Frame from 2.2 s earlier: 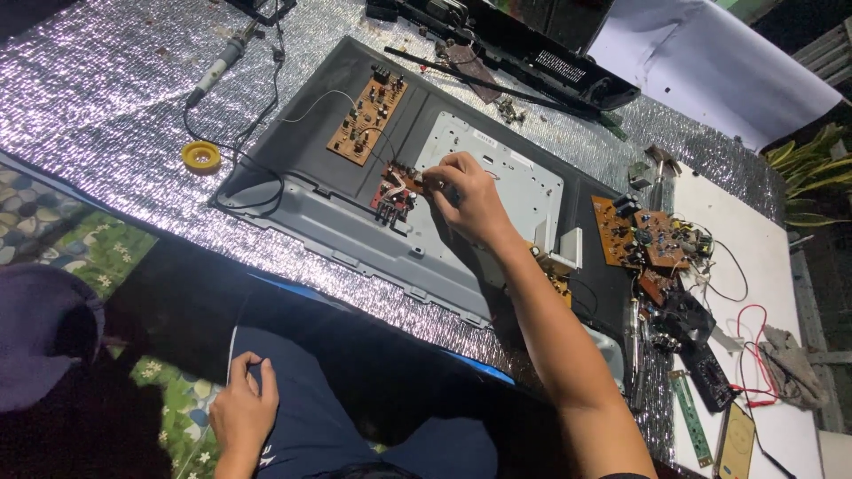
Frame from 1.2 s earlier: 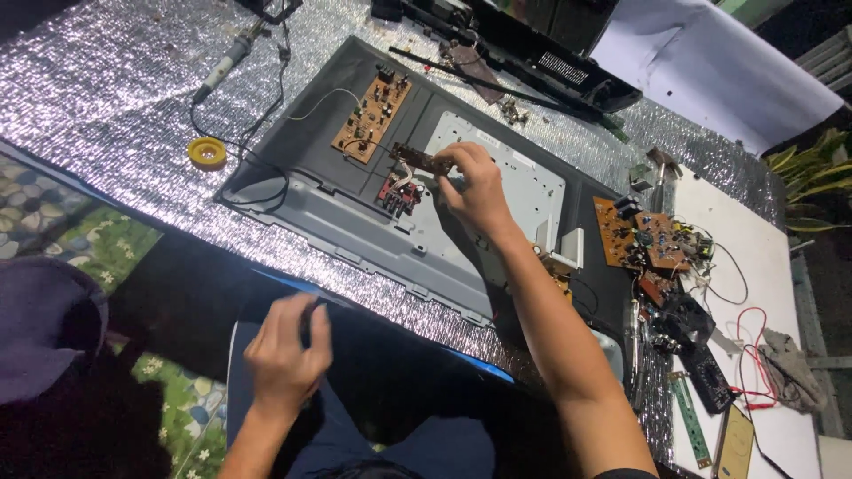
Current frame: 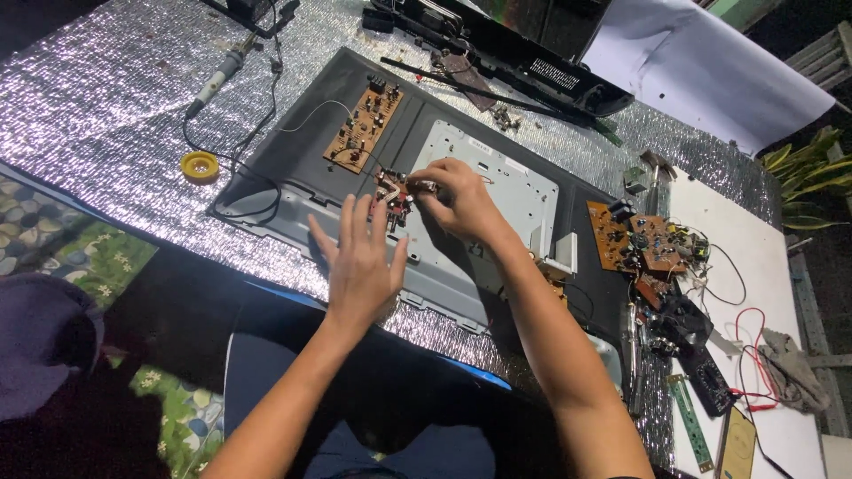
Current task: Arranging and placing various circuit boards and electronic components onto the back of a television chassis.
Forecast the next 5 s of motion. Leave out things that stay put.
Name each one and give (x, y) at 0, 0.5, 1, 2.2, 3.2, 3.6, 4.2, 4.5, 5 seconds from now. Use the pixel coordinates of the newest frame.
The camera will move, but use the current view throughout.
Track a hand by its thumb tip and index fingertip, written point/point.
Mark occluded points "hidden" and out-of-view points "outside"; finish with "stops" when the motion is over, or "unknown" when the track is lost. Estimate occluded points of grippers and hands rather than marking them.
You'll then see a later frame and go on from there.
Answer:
red and brown circuit board assembly with knobs and ribbon cables: (397, 196) (391, 208) (391, 206) (440, 233) stops
orange circuit board with metal heat sinks: (558, 275) (558, 275) (558, 275) (558, 275) (543, 273) (556, 258) (534, 270) (543, 275) (564, 264)
left hand: (403, 237)/(385, 204) (370, 245)/(369, 205) (375, 253)/(366, 214) (348, 323)/(335, 277) (282, 365)/(247, 336) (280, 365)/(243, 337) stops
right hand: (424, 196)/(414, 178) (416, 211)/(405, 201) (418, 212)/(412, 205) (468, 240)/(457, 235) (552, 279)/(554, 264) (569, 265)/(571, 250) (546, 275)/(549, 261) (549, 271)/(560, 248) (465, 255)/(461, 225)

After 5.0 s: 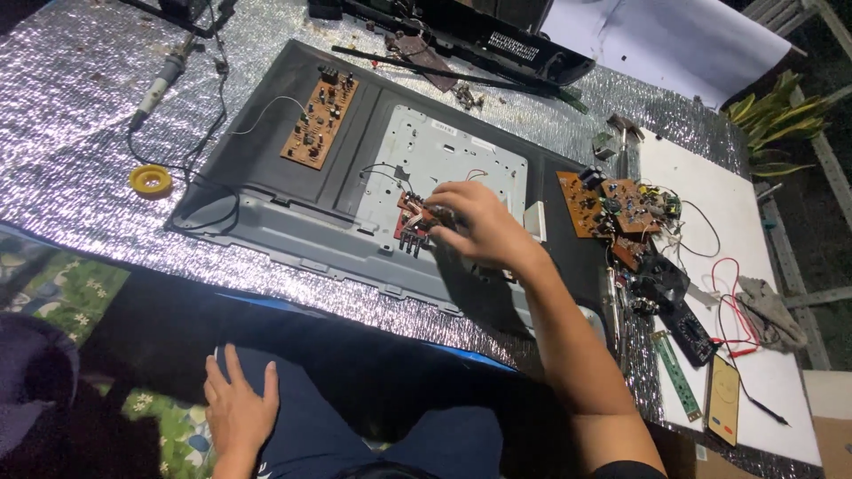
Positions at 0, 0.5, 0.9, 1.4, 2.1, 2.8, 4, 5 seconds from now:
small blue circuit board: (459, 195) (459, 195) (459, 195) (459, 195) (459, 195) (443, 193) (433, 193) (422, 194)
right hand: (436, 234)/(428, 204) (425, 242)/(409, 221) (426, 242)/(411, 221) (440, 224)/(430, 197) (449, 225)/(436, 196) (461, 206)/(446, 177) (448, 202)/(442, 165) (444, 198)/(430, 167)

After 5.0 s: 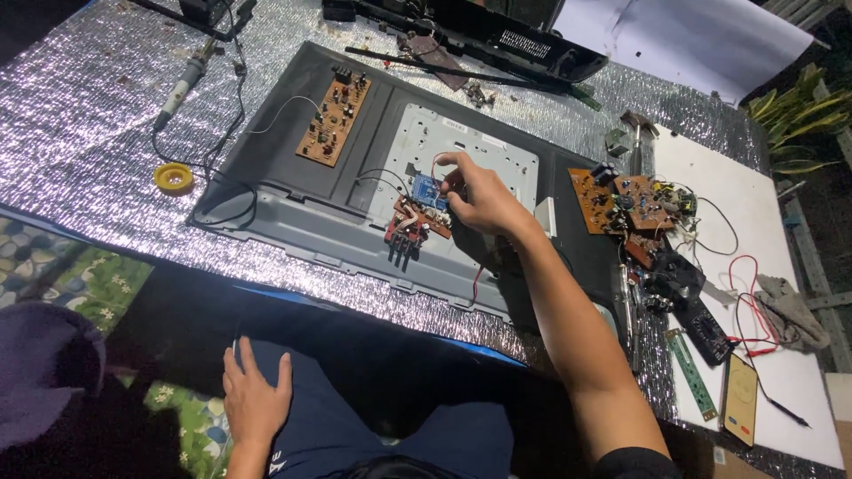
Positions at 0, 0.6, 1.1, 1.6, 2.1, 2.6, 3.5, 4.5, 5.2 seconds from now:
small blue circuit board: (431, 193) (433, 191) (455, 197) stops
orange circuit board with metal heat sinks: (542, 226) (542, 226) (542, 226) (525, 243) (521, 218) (354, 201) (337, 191) (365, 190) (369, 190)
right hand: (453, 197)/(440, 167) (455, 219)/(441, 205) (482, 210)/(477, 177) (516, 243)/(521, 197) (523, 214)/(527, 201) (356, 190)/(365, 184) (340, 181)/(355, 174) (369, 180)/(379, 170) (372, 180)/(384, 169)

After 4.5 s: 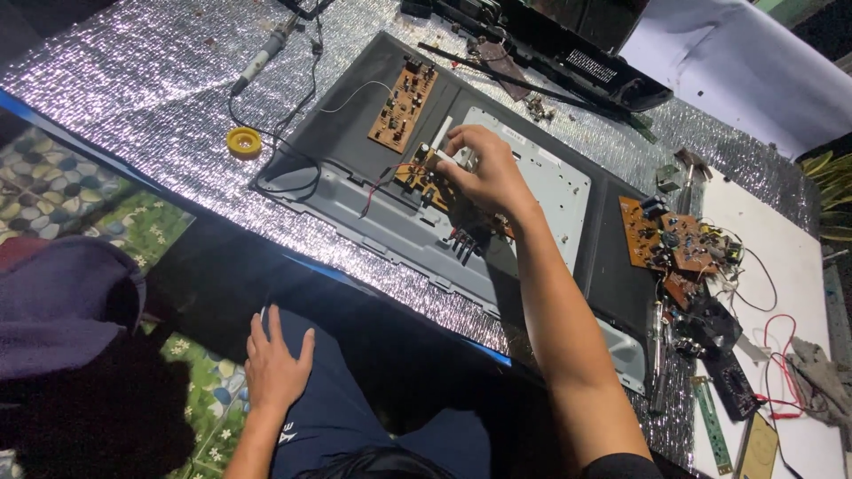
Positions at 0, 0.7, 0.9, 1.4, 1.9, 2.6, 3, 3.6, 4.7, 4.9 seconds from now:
red and brown circuit board assembly with knobs and ribbon cables: (466, 233) (466, 233) (466, 233) (466, 233) (466, 233) (466, 233) (479, 231) (501, 242) (520, 254) (524, 254)
small blue circuit board: (515, 203) (515, 203) (515, 203) (515, 203) (515, 203) (515, 203) (522, 209) (544, 219) (570, 228) (567, 231)
orange circuit board with metal heat sinks: (434, 178) (435, 179) (443, 186) (488, 122) (399, 149) (384, 171) stops
left hand: (309, 336)/(271, 309) (309, 336)/(270, 309) (309, 336)/(270, 310) (308, 335)/(270, 309) (308, 336)/(270, 308) (309, 333)/(272, 304) (312, 334)/(274, 306) (312, 340)/(276, 311) (525, 292)/(526, 245) (541, 303)/(538, 249)
right hand: (440, 169)/(452, 161) (442, 170)/(455, 161) (445, 181)/(465, 177) (500, 121)/(505, 125) (408, 144)/(419, 142) (509, 216)/(519, 180) (535, 230)/(533, 215) (558, 256)/(562, 240) (581, 266)/(584, 251) (592, 257)/(591, 241)

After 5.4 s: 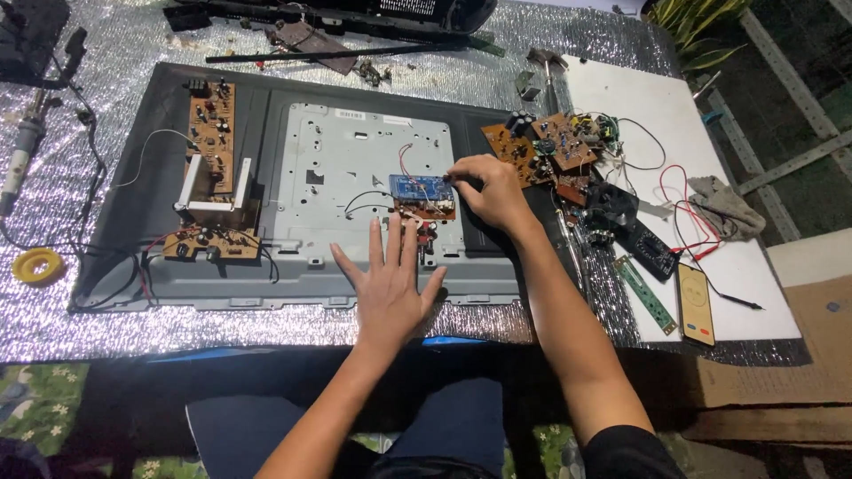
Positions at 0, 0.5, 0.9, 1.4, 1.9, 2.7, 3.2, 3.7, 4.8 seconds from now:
left hand: (444, 267)/(412, 223) (452, 250)/(421, 206) (454, 250)/(425, 212) (454, 247)/(421, 205) (456, 247)/(423, 205) (441, 261)/(387, 206) (325, 379)/(329, 363) (280, 407)/(280, 392) (282, 407)/(282, 396)
right hand: (457, 185)/(451, 176) (459, 182)/(450, 172) (462, 176)/(455, 167) (457, 202)/(452, 195) (458, 197)/(450, 191) (468, 199)/(458, 188) (440, 251)/(430, 235) (472, 243)/(448, 225) (462, 219)/(452, 202)

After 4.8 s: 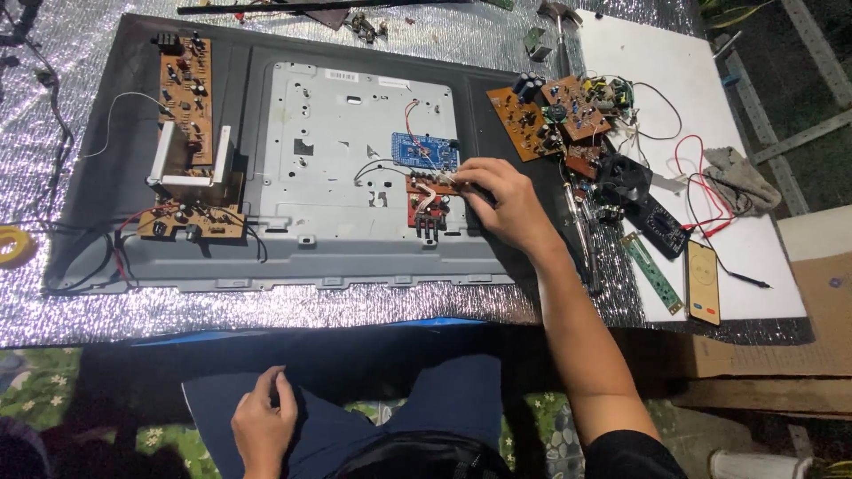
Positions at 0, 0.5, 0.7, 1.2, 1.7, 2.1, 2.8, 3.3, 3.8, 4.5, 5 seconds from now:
right hand: (469, 197)/(458, 178) (445, 236)/(440, 194) (443, 237)/(437, 199) (447, 240)/(435, 202) (444, 241)/(434, 198) (447, 239)/(436, 204) (473, 184)/(470, 144) (476, 167)/(467, 140) (469, 171)/(458, 140) (467, 167)/(458, 143) (459, 193)/(447, 169)

